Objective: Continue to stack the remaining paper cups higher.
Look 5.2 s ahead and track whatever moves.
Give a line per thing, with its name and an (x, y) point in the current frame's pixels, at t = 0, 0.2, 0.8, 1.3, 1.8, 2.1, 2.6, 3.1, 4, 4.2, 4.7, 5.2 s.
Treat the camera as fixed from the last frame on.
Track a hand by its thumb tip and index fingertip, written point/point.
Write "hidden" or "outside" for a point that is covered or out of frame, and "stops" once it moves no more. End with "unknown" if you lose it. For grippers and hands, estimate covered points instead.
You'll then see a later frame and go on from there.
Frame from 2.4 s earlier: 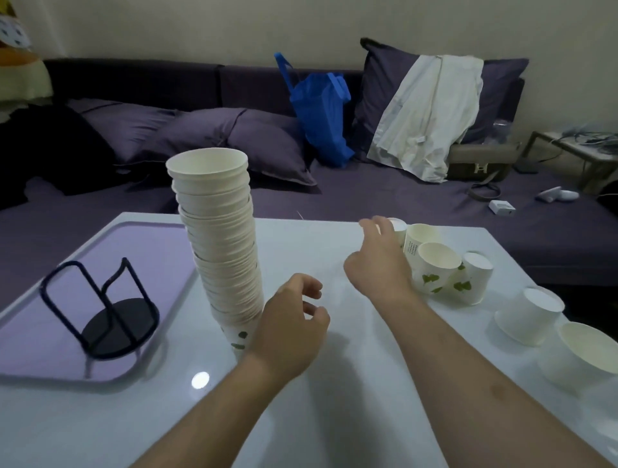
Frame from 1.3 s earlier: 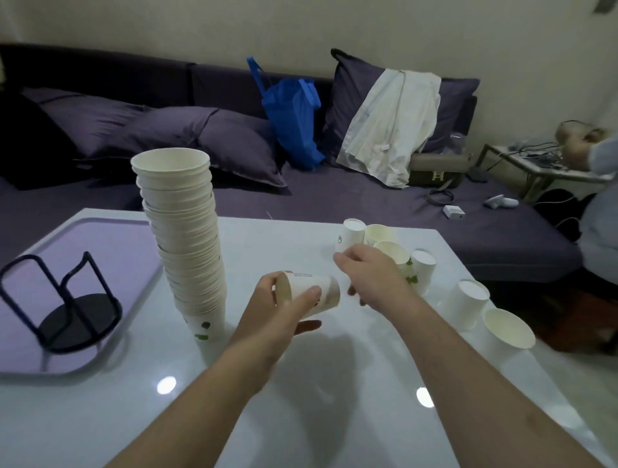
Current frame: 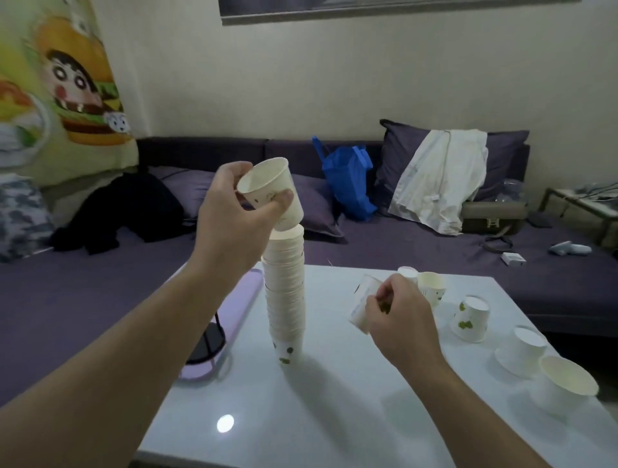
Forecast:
white paper cup with small print: (273, 193) (270, 210) (295, 245) hidden hidden hidden hidden hidden hidden hidden hidden hidden
paper cup with green leaves: (367, 302) (363, 293) (322, 196) (296, 237) (281, 231) (281, 229) hidden hidden hidden hidden hidden hidden
paper cup with green ring logo: (408, 275) (408, 275) (408, 275) (408, 275) (408, 275) (408, 275) (408, 275) (395, 294) (372, 328) (367, 331) (299, 216) (283, 215)
paper cup with green print and text: (431, 289) (431, 289) (431, 289) (431, 289) (431, 289) (431, 289) (431, 289) (431, 289) (425, 281) (383, 292) (365, 317) (369, 274)
left hand: (289, 192)/(260, 167) (287, 219)/(263, 193) (307, 262)/(289, 235) (311, 265)/(290, 235) (297, 261)/(274, 237) (283, 300)/(270, 292) (363, 339)/(365, 326) (364, 339)/(368, 327) (383, 334)/(367, 322) (378, 325)/(350, 311) (312, 204)/(285, 179) (299, 221)/(292, 209)
right hand: (376, 296)/(381, 302) (373, 291)/(377, 296) (333, 243)/(338, 218) (310, 287)/(301, 227) (312, 322)/(309, 238) (334, 337)/(327, 276) (404, 313)/(403, 288) (404, 285)/(401, 278) (415, 307)/(416, 307) (387, 301)/(386, 310) (382, 322)/(375, 328) (373, 289)/(369, 284)

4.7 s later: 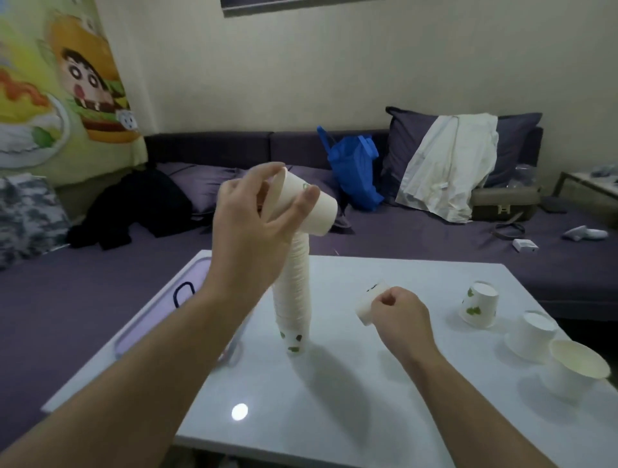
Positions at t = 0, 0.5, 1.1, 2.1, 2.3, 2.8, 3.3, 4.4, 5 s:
tall stack of paper cups: (292, 285) (292, 285) (298, 287) (288, 270) stops
paper cup with green ring logo: (301, 203) (286, 203) (300, 232) hidden hidden hidden hidden hidden hidden
paper cup with green print and text: (371, 303) (373, 259) (307, 187) (284, 213) (284, 213) hidden hidden hidden hidden
paper cup with green leaves: (479, 304) (479, 304) (479, 304) (479, 304) (479, 304) (479, 304) (469, 298) (414, 341) (351, 335)
plain white paper cup: (532, 335) (532, 335) (532, 335) (532, 335) (532, 335) (532, 335) (532, 335) (491, 343) (392, 330)
left hand: (313, 189)/(286, 166) (302, 209)/(295, 197) (318, 239)/(289, 203) (300, 241)/(257, 211) (297, 257)/(257, 230) (404, 331)/(400, 315) (422, 334)/(423, 328) (433, 350)/(414, 339) (365, 321)/(359, 316)
right hand: (387, 308)/(381, 314) (377, 275)/(374, 271) (329, 244)/(319, 226) (337, 307)/(332, 238) (362, 323)/(349, 262) (458, 323)/(461, 291) (476, 313)/(475, 309) (502, 328)/(482, 309) (380, 352)/(373, 325)

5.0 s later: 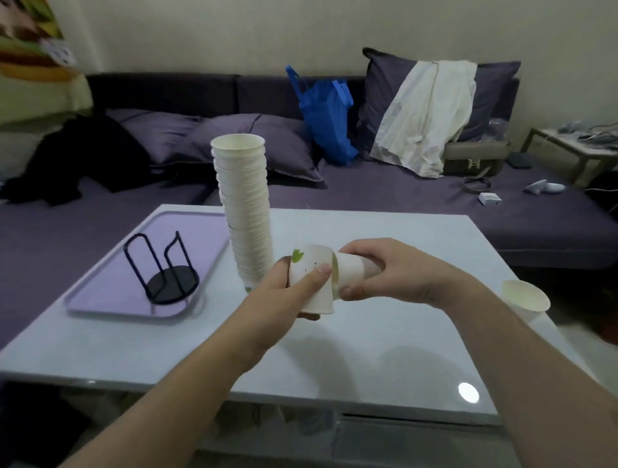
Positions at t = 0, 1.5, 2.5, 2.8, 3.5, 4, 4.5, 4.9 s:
paper cup with green leaves: (312, 278) (170, 256) (211, 88) (234, 136) (229, 134) hidden hidden hidden
plain white paper cup: (353, 273) (209, 118) hidden hidden hidden hidden hidden hidden
plain cream paper cup: (523, 300) (523, 300) (523, 300) (523, 300) (523, 300) (523, 300) (366, 289) (284, 209)
left hand: (324, 262)/(321, 259) (211, 291)/(208, 258) (230, 57)/(200, 67) (254, 119)/(228, 125) (325, 248)/(331, 243) (379, 322)/(388, 314) (375, 314)/(347, 260) (283, 254)/(263, 208)
right hand: (340, 293)/(335, 269) (214, 137)/(221, 89) (250, 187)/(287, 140) (255, 193)/(286, 149) (346, 256)/(333, 255) (487, 318)/(485, 289) (353, 273)/(355, 241) (271, 220)/(290, 178)

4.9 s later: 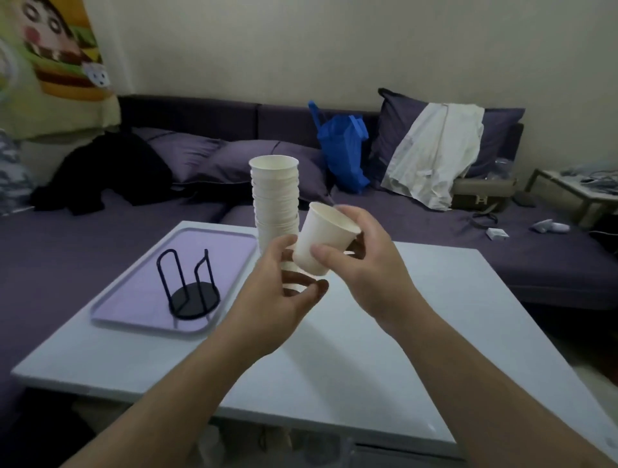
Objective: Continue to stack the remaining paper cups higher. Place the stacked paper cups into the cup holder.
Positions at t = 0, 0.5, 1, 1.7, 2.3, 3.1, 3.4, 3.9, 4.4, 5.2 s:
tall stack of paper cups: (276, 224) (276, 224) (276, 224) (276, 224) (276, 224) (276, 224) (276, 224) (281, 235) (263, 240) (289, 227)
black wire cup holder: (191, 290) (191, 290) (191, 290) (191, 290) (183, 297) (230, 336) (231, 330) stops
plain cream paper cup: (324, 238) (279, 132) (273, 174) (278, 166) hidden hidden hidden hidden hidden hidden
left hand: (321, 279)/(305, 236) (258, 279)/(240, 234) (256, 275)/(243, 234) (162, 286)/(139, 269) (159, 293)/(171, 298) (215, 341)/(218, 350) (192, 296)/(194, 262) (256, 215)/(277, 163) (197, 233)/(195, 188) (198, 290)/(195, 272)
right hand: (313, 248)/(331, 210) (261, 133)/(280, 98) (258, 186)/(270, 146) (248, 319)/(243, 311) (196, 336)/(186, 308) (275, 354)/(249, 346) (297, 327)/(291, 324) (263, 313)/(272, 293) (311, 293)/(322, 269) (340, 185)/(363, 172)

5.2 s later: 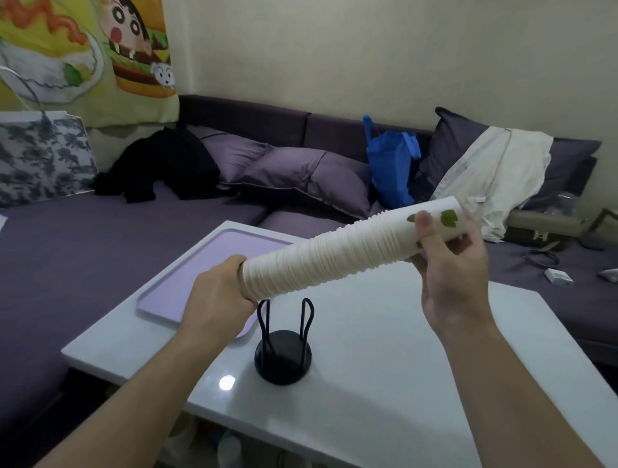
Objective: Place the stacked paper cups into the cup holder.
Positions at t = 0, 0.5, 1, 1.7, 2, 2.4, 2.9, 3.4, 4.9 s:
tall stack of paper cups: (352, 248) (371, 208) (324, 243) (296, 273) (300, 273) (306, 271) (303, 269) (275, 234) (228, 225)
black wire cup holder: (283, 347) (283, 347) (283, 347) (283, 347) (283, 347) (288, 358) (288, 360) (264, 329) (219, 306)
left hand: (247, 299)/(246, 281) (303, 311)/(287, 275) (301, 346)/(293, 310) (308, 342)/(299, 301) (311, 344)/(301, 303) (296, 365)/(283, 299) (270, 354)/(284, 320) (249, 320)/(266, 300) (203, 315)/(208, 279)
right hand: (421, 213)/(442, 199) (436, 118)/(468, 102) (329, 170)/(356, 139) (278, 223)/(295, 169) (281, 236)/(312, 181) (297, 329)/(321, 261) (294, 363)/(299, 320) (276, 330)/(278, 290) (233, 318)/(232, 290)

